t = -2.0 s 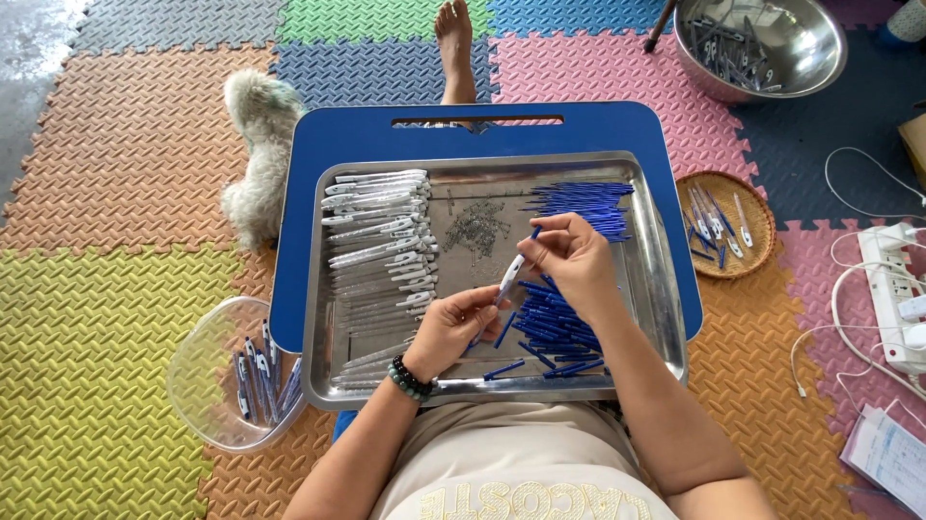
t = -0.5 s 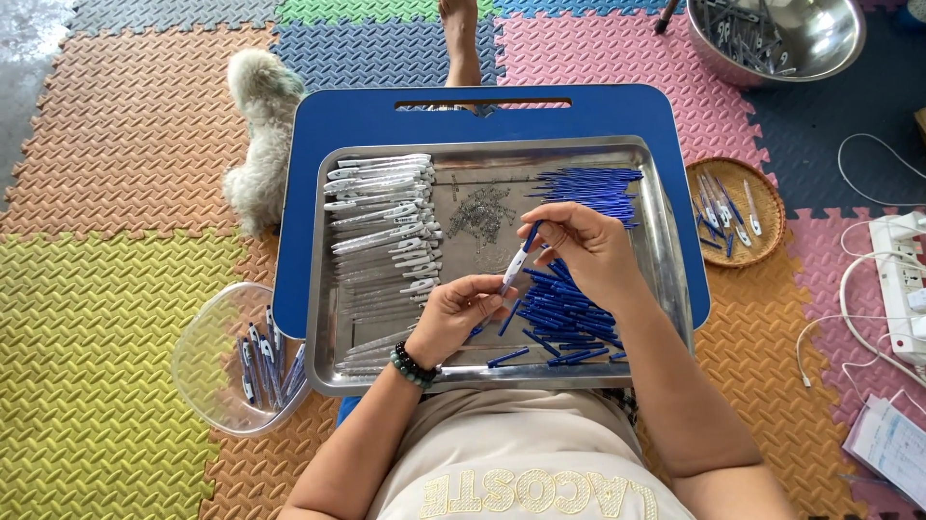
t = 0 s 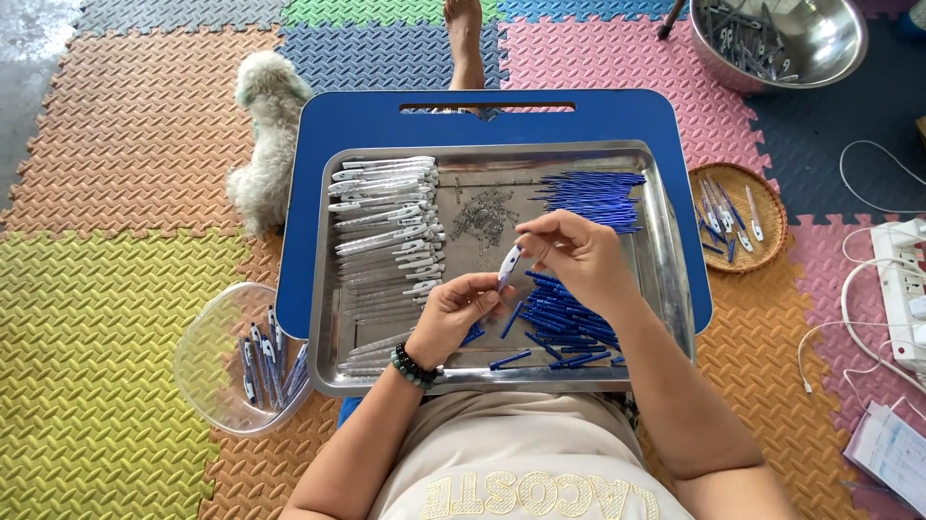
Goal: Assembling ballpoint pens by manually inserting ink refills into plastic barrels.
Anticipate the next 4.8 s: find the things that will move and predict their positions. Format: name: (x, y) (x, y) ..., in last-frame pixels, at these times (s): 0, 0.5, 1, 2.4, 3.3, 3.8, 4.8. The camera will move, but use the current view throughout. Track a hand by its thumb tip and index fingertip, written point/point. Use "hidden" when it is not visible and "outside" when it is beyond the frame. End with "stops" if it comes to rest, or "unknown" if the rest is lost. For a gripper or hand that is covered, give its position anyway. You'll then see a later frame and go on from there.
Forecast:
white and clear pen barrel: (503, 277) (508, 274) (510, 276) (508, 278) (513, 288) (504, 282) (269, 373)
left hand: (494, 296)/(501, 279) (495, 294)/(501, 278) (498, 297)/(503, 278) (495, 299)/(505, 281) (501, 312)/(510, 292) (494, 306)/(502, 285) (407, 337)/(407, 322)
right hand: (526, 240)/(524, 230) (534, 236)/(533, 248) (537, 233)/(548, 259) (537, 237)/(550, 273) (542, 250)/(557, 280) (536, 246)/(537, 267) (496, 274)/(503, 273)

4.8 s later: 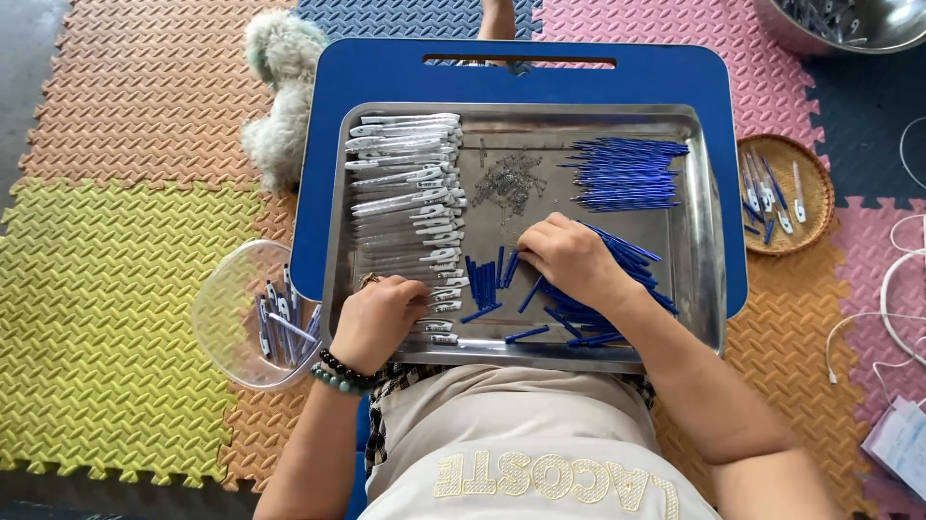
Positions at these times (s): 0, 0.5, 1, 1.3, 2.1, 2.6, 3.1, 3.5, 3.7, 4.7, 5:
white and clear pen barrel: (428, 306) (483, 277) (503, 276) (509, 274) (503, 267) (504, 267) (507, 269) (490, 253) (491, 254) (496, 261) (499, 259)
short blue pen plunger: (530, 295) (530, 295) (530, 295) (530, 295) (530, 295) (530, 295) (530, 295) (524, 308) (523, 295) (516, 227) (517, 230)
thin blue ink refill: hidden hidden hidden hidden (610, 219) (555, 234) (551, 223) hidden hidden hidden hidden
left hand: (422, 312)/(423, 297) (478, 293)/(483, 272) (500, 290)/(504, 270) (509, 290)/(509, 270) (504, 283)/(505, 264) (504, 284)/(504, 265) (504, 285)/(504, 266) (488, 267)/(490, 247) (489, 271)/(490, 244) (493, 276)/(498, 252) (491, 281)/(494, 256)
right hand: (517, 252)/(523, 251) (515, 257)/(509, 251) (534, 257)/(534, 244) (559, 242)/(558, 232) (616, 220)/(619, 214) (561, 229)/(560, 230) (543, 227)/(536, 233) (516, 304)/(519, 311) (526, 270)/(524, 263) (528, 214)/(528, 209) (525, 224)/(520, 226)

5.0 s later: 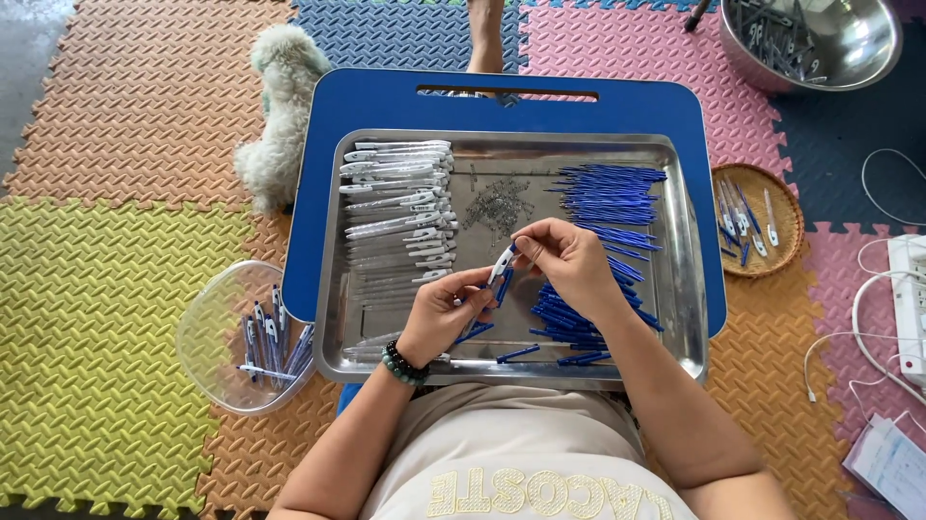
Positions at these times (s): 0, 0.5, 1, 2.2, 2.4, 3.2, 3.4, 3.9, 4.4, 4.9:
white and clear pen barrel: hidden hidden (398, 333) (494, 280) (501, 278) (502, 279) (501, 277) (504, 280) (511, 289) (483, 270)
short blue pen plunger: hidden hidden hidden hidden hidden hidden hidden hidden (506, 276) (501, 295)
thin blue ink refill: hidden hidden hidden hidden hidden hidden (597, 251) (559, 251) (540, 259) hidden
left hand: (487, 295)/(490, 270) (490, 299)/(492, 276) (354, 268)/(344, 234) (491, 300)/(495, 276) (499, 297)/(503, 272) (499, 296)/(504, 273) (498, 295)/(502, 271) (500, 299)/(504, 276) (505, 308)/(509, 286) (481, 286)/(484, 269)
right hand: (520, 239)/(516, 241) (520, 249)/(515, 251) (554, 216)/(550, 216) (533, 233)/(539, 224) (521, 244)/(529, 235) (577, 237)/(573, 235) (605, 258)/(604, 255) (567, 250)/(564, 251) (553, 234)/(542, 240) (500, 292)/(504, 289)

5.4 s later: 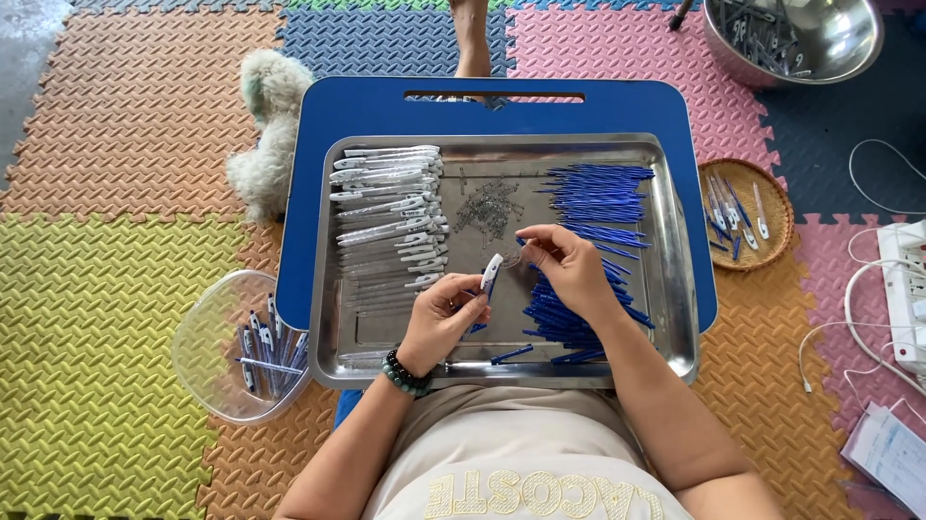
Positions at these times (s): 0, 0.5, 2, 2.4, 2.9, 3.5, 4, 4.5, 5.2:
white and clear pen barrel: (486, 280) (485, 277) (494, 283) (492, 279) (491, 280) (170, 291) hidden hidden hidden
white and clear pen barrel: hidden hidden hidden hidden hidden (399, 353) (416, 353) (438, 288) (486, 282)
left hand: (483, 297)/(485, 278) (483, 294)/(486, 274) (491, 305)/(494, 285) (488, 299)/(493, 281) (489, 301)/(492, 282) (176, 313)/(166, 297) (413, 369)/(422, 348) (452, 300)/(446, 279) (488, 293)/(483, 268)
right hand: (521, 252)/(518, 236) (524, 258)/(513, 246) (516, 250)/(516, 240) (514, 247)/(507, 250) (513, 250)/(504, 252) (531, 241)/(530, 237) (488, 238)/(479, 241) (506, 236)/(508, 227) (496, 261)/(487, 253)

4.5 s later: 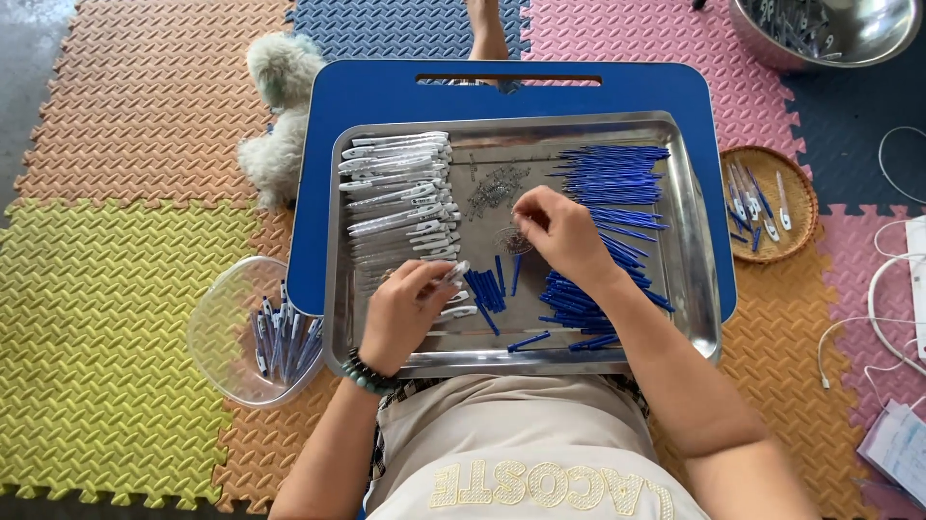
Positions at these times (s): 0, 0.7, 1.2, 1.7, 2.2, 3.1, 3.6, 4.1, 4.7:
white and clear pen barrel: (446, 279) (495, 273) (492, 280) (494, 277) (499, 284) (488, 272) (493, 274) (496, 277) (493, 270)
short blue pen plunger: (515, 276) (515, 276) (515, 276) (515, 276) (515, 276) (525, 231) (523, 242) (516, 238) (506, 241)
thin blue ink refill: hidden hidden (609, 229) (566, 229) (534, 249) hidden hidden hidden hidden
left hand: (460, 290)/(453, 270) (496, 284)/(492, 258) (504, 289)/(497, 251) (495, 280)/(495, 248) (502, 289)/(505, 259) (490, 284)/(488, 242) (497, 293)/(496, 250) stops
right hand: (515, 226)/(517, 217) (505, 252)/(496, 244) (615, 232)/(616, 227) (573, 230)/(570, 231) (554, 230)/(544, 230) (542, 234)/(535, 233) (540, 234)/(532, 233) (526, 224)/(523, 218) (516, 235)/(509, 239)

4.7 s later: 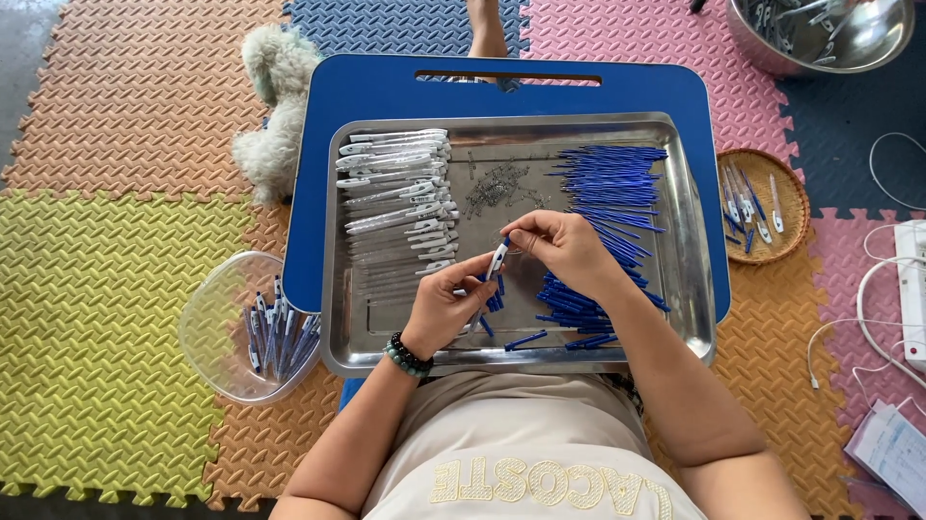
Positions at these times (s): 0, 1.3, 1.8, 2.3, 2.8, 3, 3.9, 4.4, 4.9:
white and clear pen barrel: (492, 269) (494, 274) (494, 273) (198, 274) (281, 349) stops
white and clear pen barrel: hidden hidden hidden (437, 333) (437, 333) (452, 329) (493, 262) (496, 268) (499, 269)
left hand: (493, 286)/(492, 252) (494, 291)/(495, 256) (493, 290)/(493, 255) (206, 291)/(191, 268) (412, 317)/(419, 306) (445, 337)/(448, 322) (490, 279)/(497, 260) (495, 284)/(503, 266) (497, 285)/(504, 266)
right hand: (515, 235)/(507, 238) (511, 236)/(512, 248) (507, 233)/(516, 250) outside unknown

